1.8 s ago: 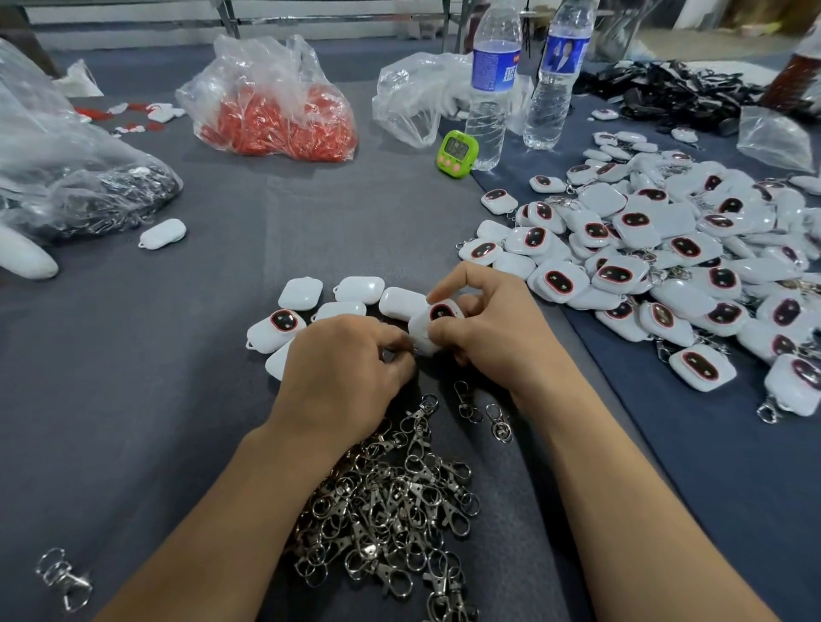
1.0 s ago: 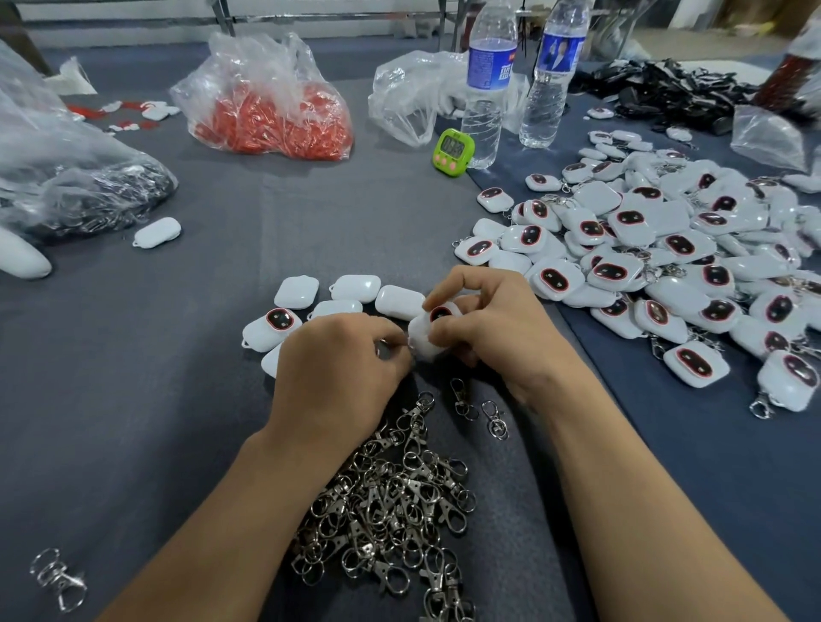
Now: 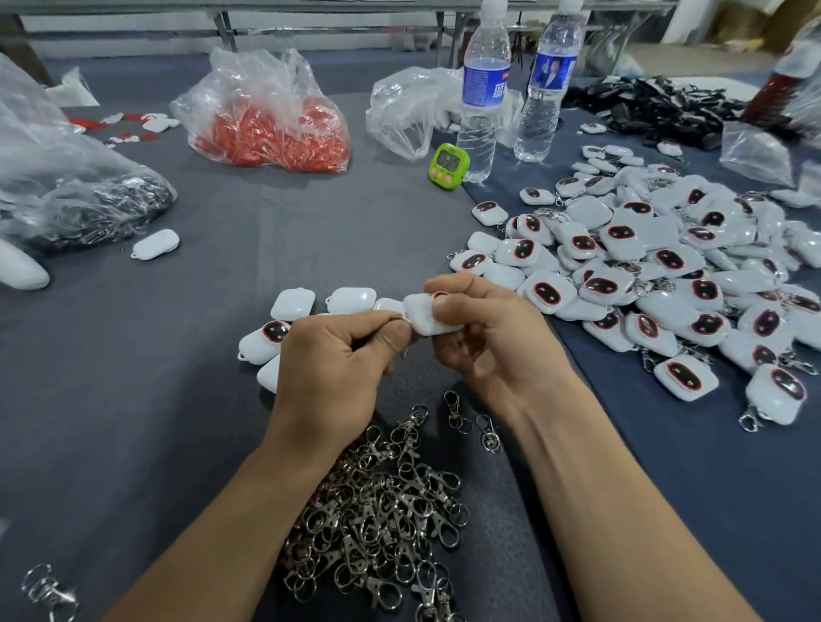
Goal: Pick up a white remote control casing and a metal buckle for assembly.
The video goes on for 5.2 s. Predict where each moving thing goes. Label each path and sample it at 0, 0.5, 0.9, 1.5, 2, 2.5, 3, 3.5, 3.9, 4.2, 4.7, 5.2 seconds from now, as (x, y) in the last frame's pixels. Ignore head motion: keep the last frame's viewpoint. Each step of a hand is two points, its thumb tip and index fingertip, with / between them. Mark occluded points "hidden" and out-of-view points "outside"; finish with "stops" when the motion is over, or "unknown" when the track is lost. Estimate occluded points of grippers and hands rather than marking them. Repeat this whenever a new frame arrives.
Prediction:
white remote control casing: (431, 313) (429, 316) (432, 314) (431, 302) (438, 301) (435, 305) (433, 310) (419, 318) (434, 311) (423, 318) (433, 322) (418, 328)
metal swivel buckle: (402, 328) (398, 328) (401, 328) (410, 318) (410, 312) (406, 311) (407, 324) (392, 335) (406, 329) hidden hidden hidden
left hand: (404, 320)/(423, 329) (402, 329)/(402, 344) (402, 326)/(387, 357) (403, 305)/(423, 317) (412, 314)/(415, 316) (419, 320)/(422, 307) (408, 320)/(413, 340) (400, 334)/(390, 358) (399, 328)/(393, 349) (386, 336)/(382, 365) (394, 340)/(395, 351) (390, 350)/(385, 367)
right hand: (426, 313)/(426, 292) (426, 312)/(425, 291) (427, 311)/(428, 292) (427, 299)/(427, 280) (430, 296)/(434, 279) (428, 303)/(429, 284) (427, 307)/(429, 285) (418, 312)/(415, 295) (428, 304)/(425, 286) (416, 318)/(409, 301) (427, 308)/(396, 308) (406, 321)/(397, 319)

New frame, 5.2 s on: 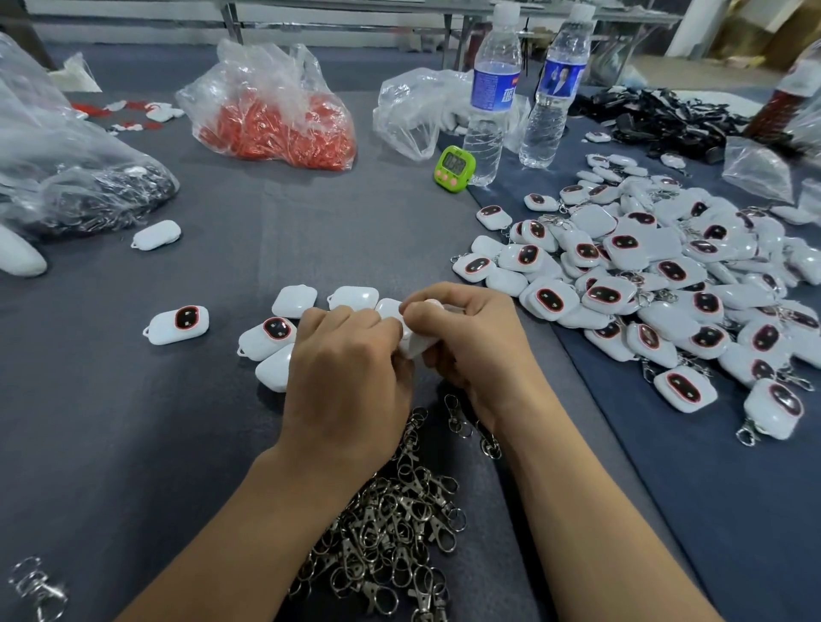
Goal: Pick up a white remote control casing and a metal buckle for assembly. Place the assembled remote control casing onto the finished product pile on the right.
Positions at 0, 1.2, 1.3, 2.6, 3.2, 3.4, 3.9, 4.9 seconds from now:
white remote control casing: (390, 309) (438, 316) (454, 299) (454, 344) (458, 314) (462, 312) (458, 316) (447, 311)
metal swivel buckle: (455, 414) (454, 408) (461, 408) (406, 317) (400, 326) (406, 318) (406, 323) (387, 358)
left hand: (391, 351)/(386, 368) (459, 416)/(460, 403) (473, 424)/(478, 396) (392, 311)/(399, 310) (400, 314)/(403, 303) (404, 321)/(411, 314) (403, 329)/(409, 326) (392, 366)/(394, 365)
right hand: (409, 322)/(400, 320) (434, 327)/(413, 312) (440, 319)/(432, 296) (421, 323)/(409, 321) (403, 324)/(395, 319) (408, 321)/(397, 315) (409, 333)/(397, 329) (442, 339)/(405, 312)

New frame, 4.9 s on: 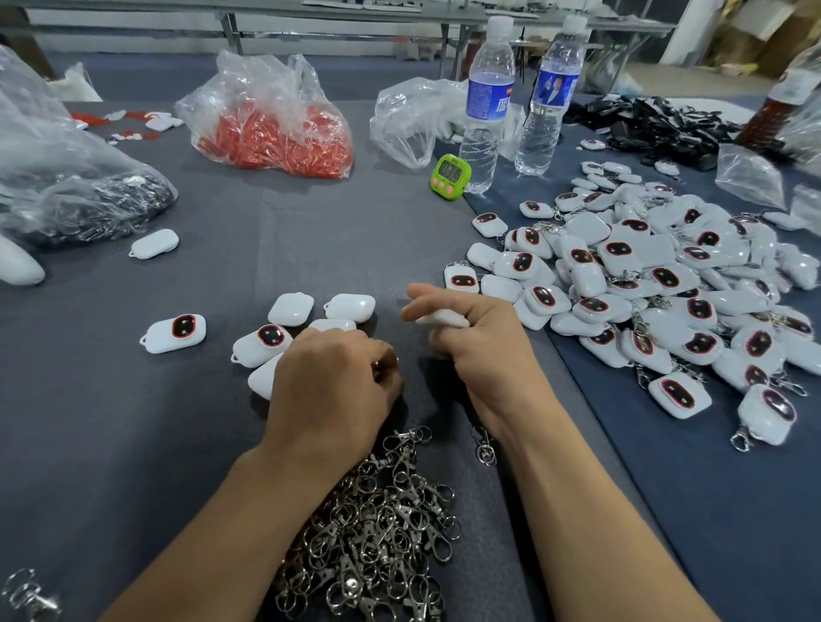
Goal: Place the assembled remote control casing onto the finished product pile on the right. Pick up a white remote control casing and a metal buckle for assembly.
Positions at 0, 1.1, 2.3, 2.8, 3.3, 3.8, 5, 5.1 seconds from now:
white remote control casing: (443, 319) (415, 349) (432, 326) (428, 317) (436, 311) (399, 323) (424, 317) (427, 316)
metal swivel buckle: (384, 365) (382, 372) (404, 347) (398, 331) (407, 325) hidden (400, 339) (407, 337)
left hand: (389, 373)/(390, 373) (393, 363)/(384, 379) (398, 349)/(402, 354) (403, 330)/(410, 353) (416, 327)/(437, 318) (383, 367)/(377, 386) (397, 336)/(404, 358) (415, 339)/(419, 361)
right hand: (438, 346)/(401, 320) (408, 361)/(393, 333) (421, 332)/(410, 317) (419, 319)/(411, 303) (427, 307)/(418, 297) (382, 340)/(375, 320) (422, 304)/(405, 303) (430, 300)/(406, 306)

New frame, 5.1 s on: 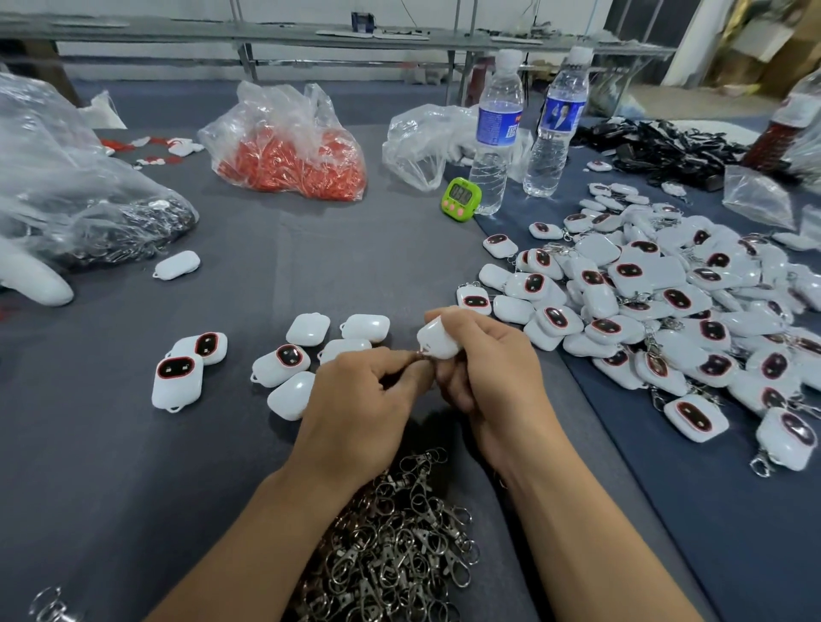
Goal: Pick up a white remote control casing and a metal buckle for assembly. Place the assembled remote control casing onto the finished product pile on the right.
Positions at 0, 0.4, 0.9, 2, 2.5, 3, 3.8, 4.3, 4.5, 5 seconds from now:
white remote control casing: (441, 336) (474, 327) (671, 354) stops
metal swivel buckle: (423, 357) (444, 339) hidden hidden hidden hidden hidden hidden hidden hidden
white remote control casing: hidden hidden (364, 399) (426, 357) (441, 359) (444, 355) (426, 375) (439, 366) (442, 366) (448, 369)
metal swivel buckle: hidden hidden hidden (420, 458) (378, 367) (376, 362) (371, 393) (383, 379) (391, 382) (401, 387)
left hand: (430, 358)/(435, 381) (420, 372)/(423, 352) (359, 336)/(342, 302) (434, 465)/(432, 434) (367, 365)/(372, 360) (354, 360)/(358, 363) (368, 374)/(379, 367) (378, 380)/(385, 370) (382, 382)/(394, 379) (393, 391)/(405, 386)
right hand: (444, 321)/(422, 326) (472, 309)/(460, 310) (469, 306)/(466, 300) (402, 383)/(409, 365) (404, 387)/(400, 367) (394, 367)/(387, 371) (379, 387)/(371, 389) (389, 377)/(379, 372) (395, 380)/(384, 377) (403, 388)/(391, 383)

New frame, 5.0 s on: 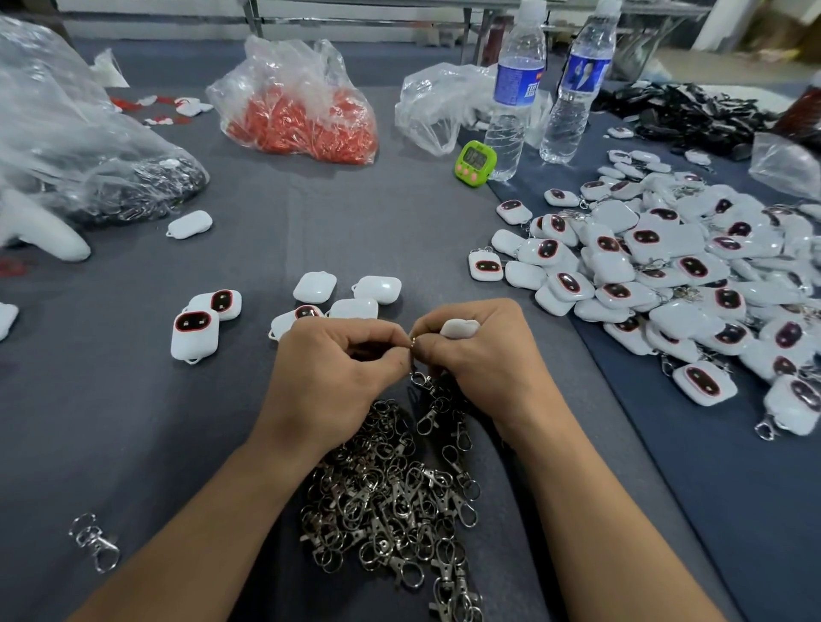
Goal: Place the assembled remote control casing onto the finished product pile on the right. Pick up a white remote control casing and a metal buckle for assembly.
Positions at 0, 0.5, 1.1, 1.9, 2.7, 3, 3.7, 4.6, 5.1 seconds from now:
white remote control casing: (459, 330) (457, 330) (457, 333) (447, 311) (434, 337) (432, 340) (439, 334) (443, 311) (430, 329)
metal swivel buckle: (413, 345) (407, 344) (357, 331) (388, 350) (389, 352) (389, 353) (402, 337) (413, 341) (404, 342)
left hand: (405, 350)/(418, 343) (400, 354)/(411, 360) (374, 332)/(378, 327) (406, 354)/(407, 355) (408, 355)/(412, 346) (407, 354)/(411, 349) (408, 344)/(416, 328) (418, 312)/(430, 328) (407, 336)/(395, 361)
right hand: (415, 347)/(403, 342) (410, 344)/(399, 342) (449, 344)/(412, 334) (438, 323)/(432, 289) (429, 326)/(430, 317) (425, 329)/(427, 325) (442, 327)/(434, 317) (445, 302)/(436, 295) (433, 312)/(426, 308)

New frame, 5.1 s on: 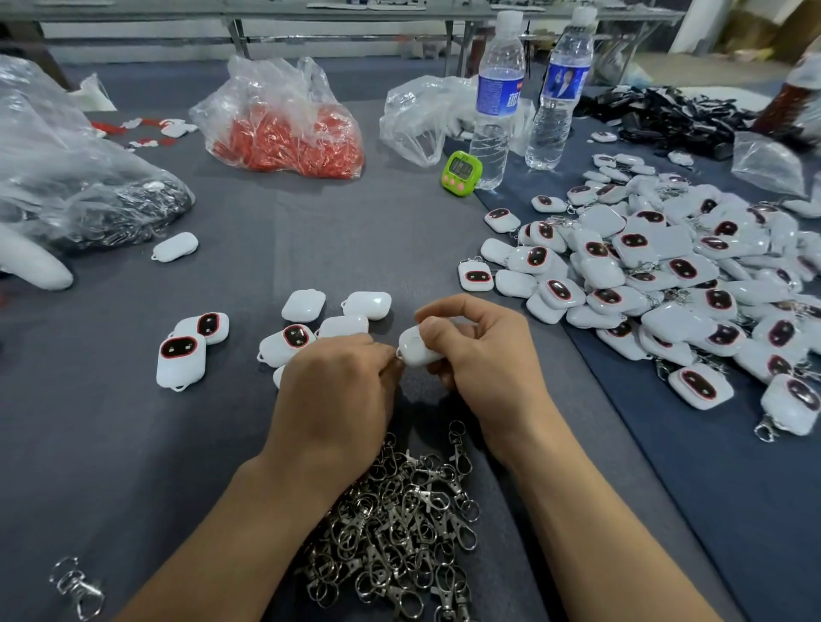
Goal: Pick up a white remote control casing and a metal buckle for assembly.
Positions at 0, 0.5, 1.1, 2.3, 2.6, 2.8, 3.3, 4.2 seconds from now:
white remote control casing: (421, 344) (435, 327) (440, 332) (443, 325) (432, 326) (435, 340) (438, 325) (430, 356)
metal swivel buckle: (395, 358) (407, 362) (400, 345) (404, 341) (398, 328) (410, 359) (410, 332) hidden
left hand: (398, 352)/(386, 378) (413, 336)/(421, 368) (411, 354)/(407, 341) (416, 346)/(413, 335) (405, 329)/(406, 319) (414, 362)/(416, 363) (415, 337)/(418, 329) (403, 375)/(389, 379)
right hand: (423, 326)/(415, 323) (439, 314)/(426, 305) (443, 317)/(430, 310) (449, 310)/(432, 308) (437, 311)/(423, 310) (433, 322)/(425, 315) (446, 310)/(429, 309) (424, 334)/(414, 327)

